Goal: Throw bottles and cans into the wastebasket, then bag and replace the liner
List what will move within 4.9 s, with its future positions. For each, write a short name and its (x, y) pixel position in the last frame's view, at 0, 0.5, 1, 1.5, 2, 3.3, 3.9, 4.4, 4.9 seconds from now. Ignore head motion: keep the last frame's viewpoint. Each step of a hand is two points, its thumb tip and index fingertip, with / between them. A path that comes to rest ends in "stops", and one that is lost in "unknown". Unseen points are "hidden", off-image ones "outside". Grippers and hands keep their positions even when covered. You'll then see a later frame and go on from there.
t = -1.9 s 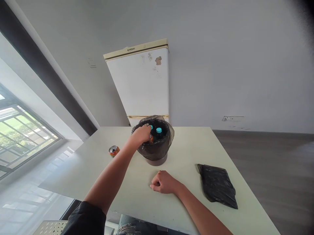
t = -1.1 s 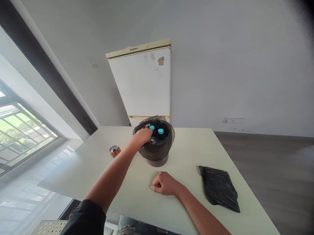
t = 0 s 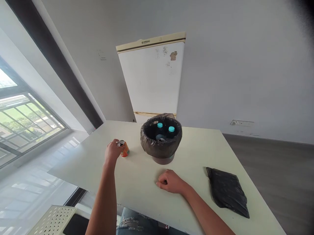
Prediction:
orange drink can: (123, 148) (139, 122) (162, 130) (161, 134) (161, 134) (172, 138) stops
left hand: (103, 147)/(100, 143) (118, 124)/(110, 114) (142, 132)/(140, 125) (142, 137)/(140, 131) (141, 136)/(141, 129) (114, 142)/(117, 150) (117, 134)/(118, 141) (115, 132)/(114, 137) (112, 131)/(112, 132)
right hand: (140, 186)/(148, 187) (140, 186)/(150, 185) (140, 186)/(149, 184) (140, 187)/(149, 185) (140, 186)/(149, 184) (139, 184)/(149, 182) (139, 183)/(152, 180) (174, 148)/(176, 156) (165, 137)/(168, 139)

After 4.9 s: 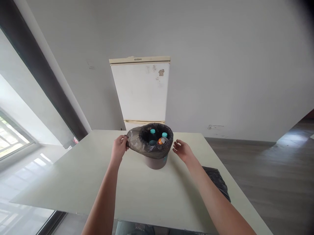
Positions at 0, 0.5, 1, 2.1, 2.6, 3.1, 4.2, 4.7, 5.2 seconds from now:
black trash bag filled with bottles and cans: (152, 142) (153, 141) (157, 133) (159, 128) (158, 130) (158, 131) (156, 132) (154, 133) (153, 133)
left hand: (109, 138)/(108, 140) (110, 137)/(110, 140) (106, 133)/(107, 137) (95, 127)/(94, 129) (115, 135)/(117, 130) (106, 119)/(111, 124) (136, 124)/(138, 125) (132, 122)/(133, 123) (133, 126)/(134, 128)
right hand: (156, 141)/(159, 142) (150, 142)/(152, 142) (166, 132)/(168, 131) (179, 123)/(184, 122) (163, 135)/(158, 132) (169, 115)/(165, 124) (135, 128)/(139, 124) (140, 128)/(135, 131) (137, 128)/(133, 122)

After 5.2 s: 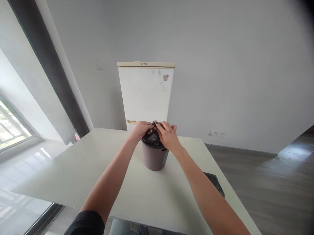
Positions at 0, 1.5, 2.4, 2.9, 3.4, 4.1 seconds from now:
black trash bag filled with bottles and cans: (153, 136) (158, 136) (156, 135) (164, 107) (221, 132) (180, 134)
left hand: (135, 127)/(136, 129) (122, 126)/(121, 126) (111, 145)/(112, 146) (113, 155)/(114, 156) stops
right hand: (139, 130)/(135, 123) (158, 135)/(158, 139) (136, 118)/(137, 121) (193, 62)/(179, 73) (255, 90)/(239, 106) (188, 118)/(189, 123)

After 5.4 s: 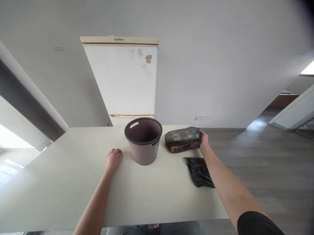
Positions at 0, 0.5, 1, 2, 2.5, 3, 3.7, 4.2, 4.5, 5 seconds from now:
empty black trash bag: (199, 172) (199, 172) (199, 172) (190, 162) (195, 166) (171, 185) (148, 211) (158, 202) (155, 201) (159, 218)
left hand: (101, 155)/(102, 154) (104, 154)/(107, 152) (108, 160)/(111, 150) (107, 163)/(113, 154) (107, 158)/(110, 159) (128, 181)/(133, 179) (116, 179)/(121, 183) (107, 173)/(111, 178) (104, 172)/(103, 175) (111, 178)/(113, 199)
right hand: (179, 128)/(181, 132) (180, 138)/(183, 139) (186, 154)/(189, 156) (195, 159)/(188, 153) (203, 164)/(198, 155) (183, 168)/(175, 161) (163, 185)/(159, 188) (162, 179)/(161, 186) (170, 181)/(169, 179) outside/(140, 228)

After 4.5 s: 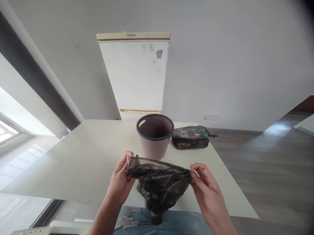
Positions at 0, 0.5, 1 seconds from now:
empty black trash bag: (159, 183) (161, 200) (158, 191)
left hand: (112, 158)/(112, 161) (118, 164)/(120, 182) (118, 175)/(119, 172)
right hand: (175, 173)/(174, 172) (146, 225)/(143, 209) (161, 204)/(165, 212)

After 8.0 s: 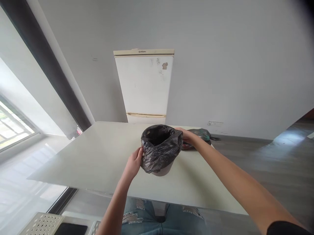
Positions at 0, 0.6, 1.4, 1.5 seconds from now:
left hand: (123, 149)/(127, 153) (128, 167)/(125, 155) (125, 162)/(119, 151) (135, 165)/(121, 149)
right hand: (151, 135)/(152, 135) (170, 146)/(166, 148) (171, 144)/(167, 139) (167, 136)/(161, 130)

